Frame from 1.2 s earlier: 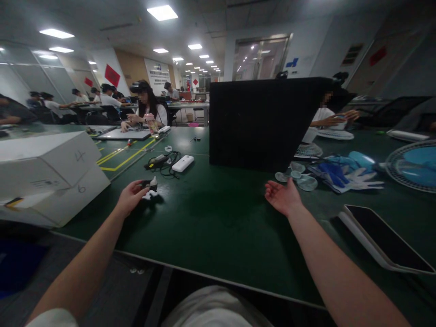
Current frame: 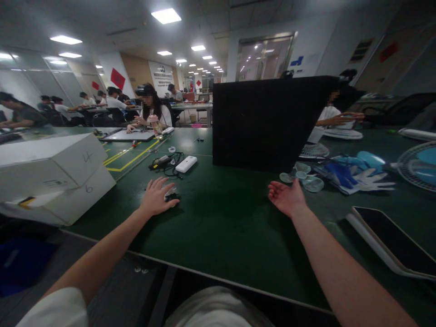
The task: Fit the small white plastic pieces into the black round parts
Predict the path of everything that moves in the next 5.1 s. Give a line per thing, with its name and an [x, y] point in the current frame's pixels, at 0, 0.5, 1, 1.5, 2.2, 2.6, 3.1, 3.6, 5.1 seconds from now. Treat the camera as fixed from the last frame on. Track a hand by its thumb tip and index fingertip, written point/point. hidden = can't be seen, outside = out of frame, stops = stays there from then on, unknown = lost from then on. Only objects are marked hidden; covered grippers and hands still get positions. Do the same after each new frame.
black round plastic part: hidden hidden hidden [224, 193] [231, 192] [236, 192] [227, 202] [225, 196] [219, 188]
white plastic piece with stem: [171, 192] [172, 190] [173, 188] [197, 194] [241, 203] [241, 203] [241, 203] [241, 203] [247, 195]
small white plastic disc: [169, 203] [169, 202] [170, 201] [197, 205] [244, 211] [244, 211] [244, 211] [243, 210] [220, 188]
left hand: [175, 198]/[174, 184] [174, 195]/[176, 193] [175, 193]/[173, 183] [231, 197]/[228, 190] [227, 175]/[228, 173] [227, 175]/[240, 183] [227, 213]/[231, 191] [224, 201]/[225, 188] [222, 194]/[220, 183]
right hand: [298, 179]/[276, 180] [297, 179]/[276, 180] [299, 179]/[277, 180] [301, 180]/[278, 180] [288, 176]/[270, 182] [237, 203]/[239, 183] [238, 209]/[231, 194] [243, 212]/[251, 214] [247, 198]/[244, 198]

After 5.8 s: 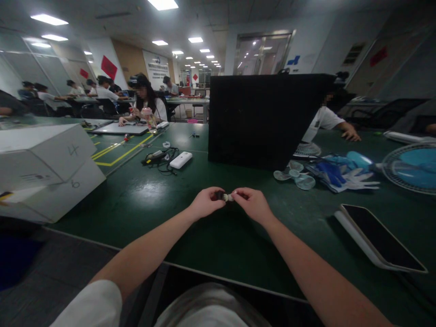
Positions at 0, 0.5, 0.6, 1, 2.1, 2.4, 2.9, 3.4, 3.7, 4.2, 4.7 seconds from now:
black round plastic part: [219, 196] [220, 196] [220, 195] [221, 195] [216, 191] [214, 187] [163, 176] [167, 183] [170, 188] [169, 186] hidden
white plastic piece with stem: [230, 197] [230, 195] [228, 196] [233, 195] [227, 190] [224, 187] [169, 174] [167, 183] [170, 183] [172, 178] [193, 182]
small white plastic disc: [225, 197] [226, 196] [224, 196] [224, 197] [220, 191] hidden hidden hidden [180, 190] [203, 189] [203, 189]
left hand: [225, 203]/[225, 192] [224, 203]/[225, 190] [224, 204]/[225, 191] [225, 203]/[226, 191] [222, 197]/[221, 186] [219, 194]/[218, 184] [168, 180]/[165, 171] [165, 187]/[168, 177] [167, 191]/[172, 180] [174, 188]/[171, 179] [198, 191]/[193, 179]
right hand: [233, 194]/[231, 196] [234, 198]/[234, 190] [228, 205]/[227, 193] [233, 197]/[234, 189] [305, 180]/[278, 177] [304, 181]/[278, 177] [302, 180]/[278, 177] [302, 179]/[278, 176] [302, 179]/[277, 176] [300, 179]/[276, 177] [298, 178]/[275, 176]

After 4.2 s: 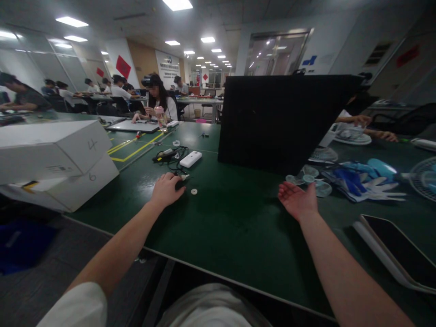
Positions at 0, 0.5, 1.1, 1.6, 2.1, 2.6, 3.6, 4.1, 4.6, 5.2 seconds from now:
black round plastic part: [179, 184] hidden hidden [243, 197] [195, 169] [209, 184] [234, 196] [226, 195] [227, 198] [228, 201]
white plastic piece with stem: [185, 177] [207, 182] [275, 206] [268, 199] [268, 199] [268, 199] [268, 199] [265, 196] [263, 193] [244, 199]
small white plastic disc: [194, 192] [194, 192] [194, 192] [194, 192] [194, 192] [219, 190] [231, 196] [227, 195] [228, 199] [232, 202]
left hand: [184, 187]/[181, 178] [208, 192]/[203, 179] [266, 210]/[265, 201] [245, 204]/[250, 193] [188, 162]/[191, 163] [208, 173]/[208, 175] [229, 190]/[228, 191] [225, 201]/[226, 189] [227, 204]/[227, 192] [229, 208]/[230, 196]
right hand: [316, 185]/[290, 181] [314, 184]/[289, 181] [313, 183]/[289, 181] [313, 183]/[289, 181] [228, 196]/[228, 191] [218, 190]/[220, 191] [232, 203]/[231, 186] [264, 202]/[257, 196] [262, 196]/[261, 194] [242, 199]/[241, 199]

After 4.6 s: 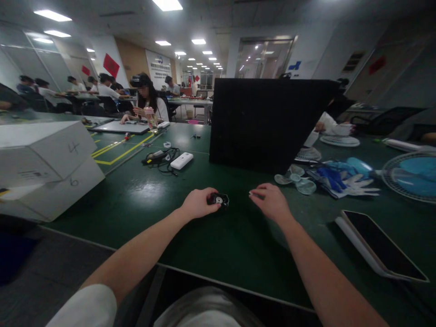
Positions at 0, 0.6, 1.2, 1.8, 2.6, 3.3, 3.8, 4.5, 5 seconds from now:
black round plastic part: [217, 199] [219, 202] [217, 201] [211, 196] [155, 181] [158, 180] [181, 183] [213, 188] [223, 190]
white plastic piece with stem: [251, 193] [231, 200] [228, 201] [220, 198] [163, 180] hidden hidden hidden hidden
left hand: [218, 205]/[217, 193] [219, 209]/[221, 197] [219, 209]/[220, 197] [211, 202]/[213, 191] [159, 184]/[157, 175] [167, 183]/[159, 171] [170, 183]/[164, 173] [215, 193]/[215, 181] [257, 209]/[259, 197]
right hand: [252, 195]/[250, 194] [232, 200]/[231, 199] [271, 180]/[252, 187] [283, 182]/[263, 184] stops

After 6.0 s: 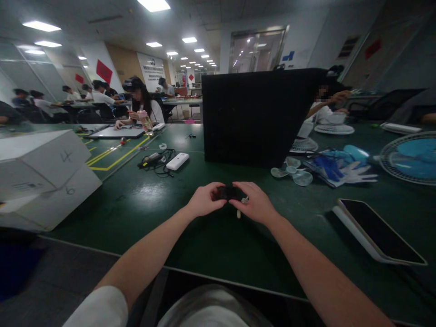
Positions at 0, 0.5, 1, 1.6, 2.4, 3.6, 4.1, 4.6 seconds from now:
black round plastic part: [227, 193] [219, 192] [223, 198] [221, 193] [222, 197] [220, 196] [217, 194] [218, 193]
white plastic piece with stem: [245, 200] hidden hidden [243, 204] [232, 194] [230, 197] [228, 193] [228, 192]
small white plastic disc: [238, 213] [234, 208] [227, 198] [221, 193] [225, 198] [222, 197] stops
right hand: [233, 200]/[232, 186] [235, 208]/[236, 208] [232, 198]/[228, 197] [250, 201]/[245, 199] [235, 192]/[234, 193] [241, 185]/[239, 190] [279, 172]/[261, 180] [280, 172]/[262, 180]

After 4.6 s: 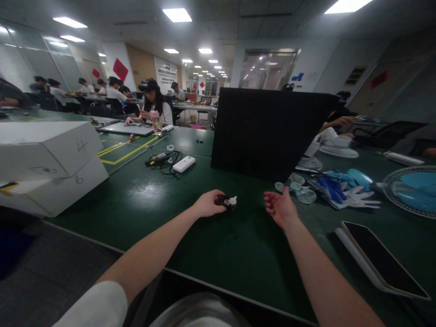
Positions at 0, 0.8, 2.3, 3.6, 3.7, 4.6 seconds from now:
black round plastic part: [223, 200] [222, 201] [223, 202] [154, 183] [155, 186] [177, 188]
white plastic piece with stem: [233, 201] [233, 201] [233, 201] [163, 186] [163, 186] [183, 183]
left hand: [225, 209]/[225, 196] [225, 209]/[224, 196] [225, 210]/[225, 196] [157, 188]/[157, 176] [157, 189]/[160, 177] [186, 194]/[184, 180]

